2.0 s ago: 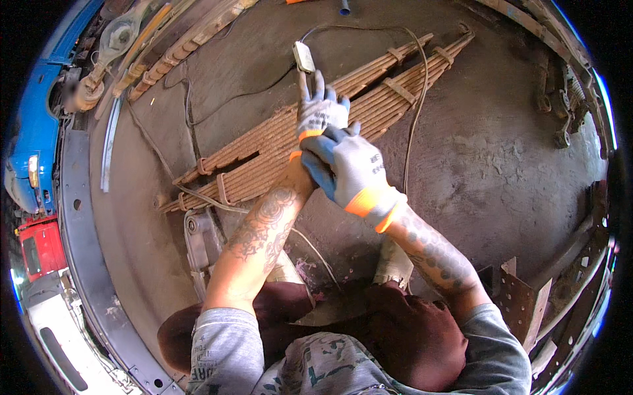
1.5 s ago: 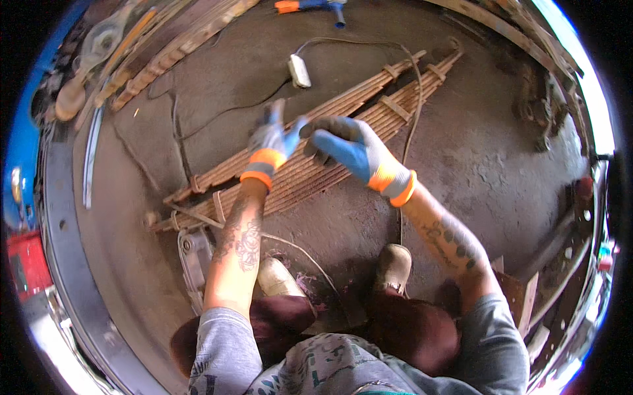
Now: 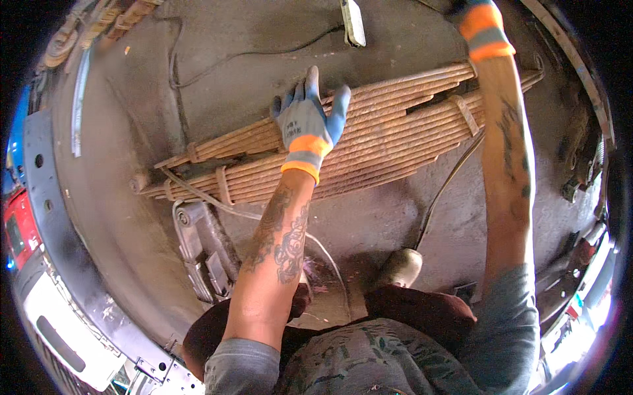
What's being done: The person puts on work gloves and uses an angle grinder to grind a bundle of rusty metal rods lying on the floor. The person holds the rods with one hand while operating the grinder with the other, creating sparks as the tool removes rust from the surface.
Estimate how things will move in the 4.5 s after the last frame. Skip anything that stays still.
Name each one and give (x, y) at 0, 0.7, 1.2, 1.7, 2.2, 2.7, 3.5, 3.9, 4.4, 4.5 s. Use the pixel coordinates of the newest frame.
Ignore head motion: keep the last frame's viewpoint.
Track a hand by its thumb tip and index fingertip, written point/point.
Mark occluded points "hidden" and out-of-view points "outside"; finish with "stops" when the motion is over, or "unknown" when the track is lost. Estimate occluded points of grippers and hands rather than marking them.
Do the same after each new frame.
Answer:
blue and orange angle grinder with wire brush: (465, 5) hidden (290, 273) (179, 257) hidden hidden hidden hidden hidden hidden
white power strip: (353, 22) (353, 22) (353, 22) (353, 22) (348, 15) outside (497, 218) (497, 224) stops
black grinder power cord: (232, 56) (232, 56) (232, 56) (232, 56) (169, 48) (289, 54) (399, 11) (343, 28) (466, 2) (509, 65)
left hand: (333, 93)/(302, 63) (121, 117)/(144, 129) (341, 232)/(324, 232) (201, 280)/(200, 267) outside/(111, 393) unknown
right hand: (494, 90)/(496, 81) (596, 164)/(590, 131) (313, 307)/(333, 275) (359, 152)/(354, 141) (331, 29)/(362, 21) outside (490, 224)/(497, 224) (444, 144)/(481, 112) unknown

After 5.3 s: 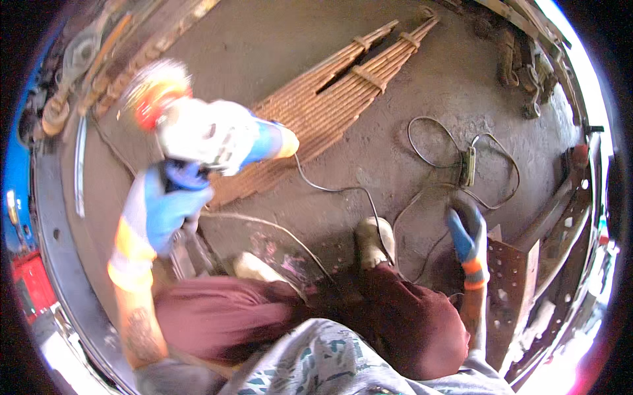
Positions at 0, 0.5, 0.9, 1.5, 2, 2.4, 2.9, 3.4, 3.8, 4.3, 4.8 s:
blue and orange angle grinder with wire brush: (218, 136) (223, 115) (273, 129) (323, 121) (290, 122) (270, 81) (298, 74) (291, 73) (281, 54) (285, 55) (350, 55)
long grey extension cable: (262, 221) (262, 221) (262, 221) (262, 221) (262, 221) (262, 221) (211, 238) (226, 305) (242, 287) (240, 311) (241, 327)
black grinder power cord: (356, 189) (349, 200) (350, 197) (405, 239) (349, 241) (336, 207) (333, 199) (330, 203) (338, 191) (323, 199) (319, 188)
left hand: (206, 191)/(197, 191) (187, 214)/(178, 203) (259, 177)/(250, 187) (327, 226)/(332, 207) (317, 222)/(320, 210) (270, 198)/(259, 189) (156, 211)/(160, 216) (179, 299)/(185, 303) (186, 296)/(173, 299) (155, 302)/(145, 293) (273, 317)/(272, 316)
right hand: (438, 227)/(443, 209) (236, 155)/(223, 100) (284, 163)/(290, 120) (337, 135)/(334, 131) (286, 143)/(293, 141) (266, 110)/(276, 107) (288, 106)/(296, 101) (292, 98)/(301, 94) (273, 92)/(283, 87) (279, 83)/(284, 77) (340, 68)/(342, 69)

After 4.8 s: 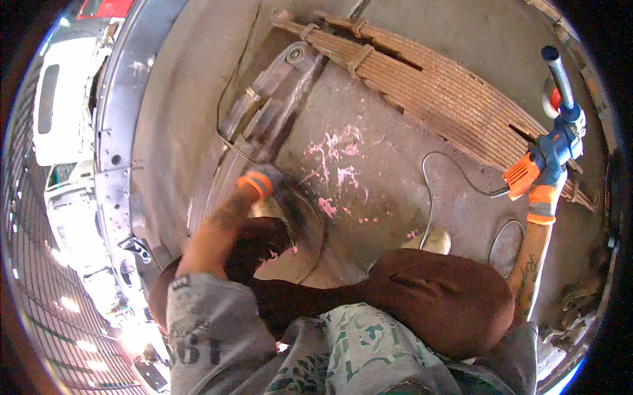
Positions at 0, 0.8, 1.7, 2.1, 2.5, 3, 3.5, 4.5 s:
blue and orange angle grinder with wire brush: (556, 146) (550, 137) (488, 88) (483, 85) (480, 80) (469, 74) (468, 73) (464, 66)
long grey extension cable: (252, 161) (229, 144) stops
black grinder power cord: (427, 163) (458, 185) (453, 183) (451, 181) (451, 180) stops
left hand: (279, 184)/(279, 182) (403, 104)/(405, 85) (454, 87)/(442, 85) (447, 81)/(437, 83) (445, 80)/(433, 79) (432, 69)/(422, 73) (430, 72)/(422, 73) (428, 67)/(421, 70)
right hand: (545, 141)/(542, 142) (530, 158)/(543, 154) (481, 110)/(495, 103) (478, 107)/(493, 98) (477, 104)/(490, 95) (465, 98)/(480, 88) (464, 97)/(479, 89) (463, 94)/(477, 84)

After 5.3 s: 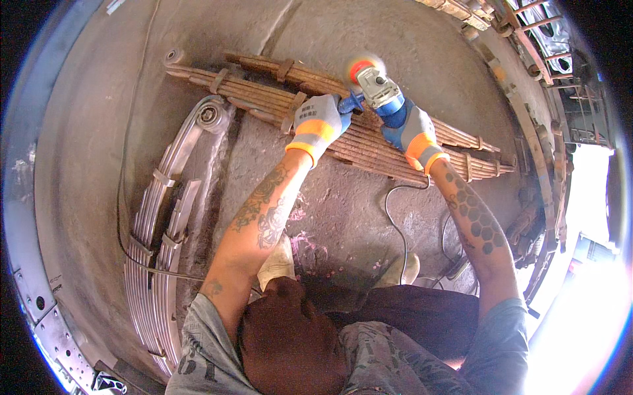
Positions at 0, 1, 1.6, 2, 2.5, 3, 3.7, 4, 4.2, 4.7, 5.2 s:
blue and orange angle grinder with wire brush: (384, 97) (368, 83) (360, 84) (375, 84) (392, 86) (381, 80) (364, 74) (358, 68) (357, 71) (349, 75) (349, 75)
black grinder power cord: (389, 215) (390, 212) (389, 214) (386, 209) (437, 202) (431, 195) (422, 205) (424, 207) (424, 204) (420, 204) (427, 210)
left hand: (347, 109)/(335, 112) (327, 98)/(317, 94) (319, 97)/(312, 95) (348, 108)/(333, 107) (382, 116)/(373, 120) (376, 110)/(371, 115) (337, 100)/(323, 103) (327, 92)/(312, 90) (318, 90)/(305, 91) (308, 90)/(301, 89) (311, 93)/(304, 88)
right hand: (386, 124)/(395, 108) (368, 115)/(378, 99) (362, 116)/(372, 101) (386, 114)/(391, 95) (415, 112)/(409, 85) (411, 103)/(403, 79) (378, 103)/(380, 85) (369, 101)/(373, 86) (364, 103)/(370, 89) (352, 106)/(364, 92) (354, 108)/(366, 93)

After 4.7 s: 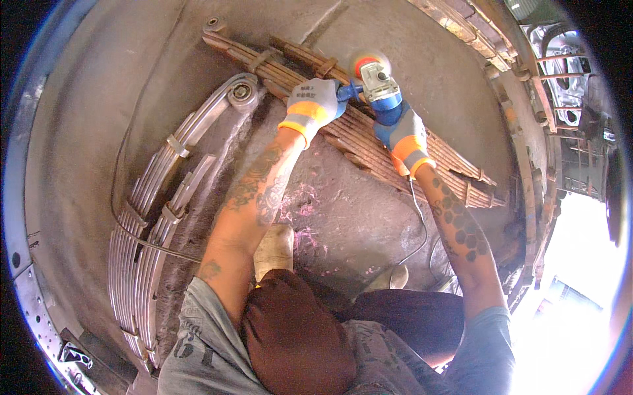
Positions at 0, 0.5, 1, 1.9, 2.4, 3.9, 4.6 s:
blue and orange angle grinder with wire brush: (382, 92) (382, 92) (381, 90) (374, 82) (387, 96) (389, 91) (371, 78)
left hand: (342, 96)/(334, 94) (344, 100)/(337, 94) (340, 97)/(332, 92) (334, 91)/(324, 85) (347, 102)/(340, 98) (347, 94)/(340, 91) (330, 86)/(323, 80)
right hand: (379, 121)/(390, 110) (380, 123)/(393, 112) (378, 121)/(390, 108) (371, 115)/(384, 101) (382, 126)/(395, 114) (384, 121)/(395, 111) (368, 111)/(382, 100)

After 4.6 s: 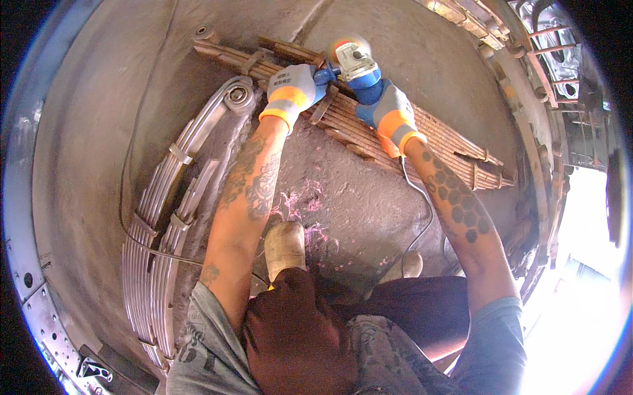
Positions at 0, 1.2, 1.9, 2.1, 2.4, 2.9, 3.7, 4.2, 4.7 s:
blue and orange angle grinder with wire brush: (361, 72) (367, 70) (386, 89) (393, 91) (401, 95) (393, 87) (401, 95) (395, 85) (383, 77)
black grinder power cord: (428, 202) (428, 203) (434, 209) (436, 210) (440, 214) stops
left hand: (322, 85)/(315, 79) (328, 81)/(319, 78) (346, 101)/(337, 95) (353, 102)/(345, 97) (363, 106)/(354, 103) (357, 98)/(343, 93) (363, 104)/(351, 101) (363, 102)/(346, 98) (348, 93)/(333, 86)
right hand: (362, 105)/(375, 92) (367, 103)/(381, 88) (385, 119)/(394, 103) (394, 121)/(398, 107) (400, 122)/(404, 109) (394, 117)/(400, 104) (401, 124)/(408, 110) (401, 118)/(408, 104) (389, 110)/(397, 98)

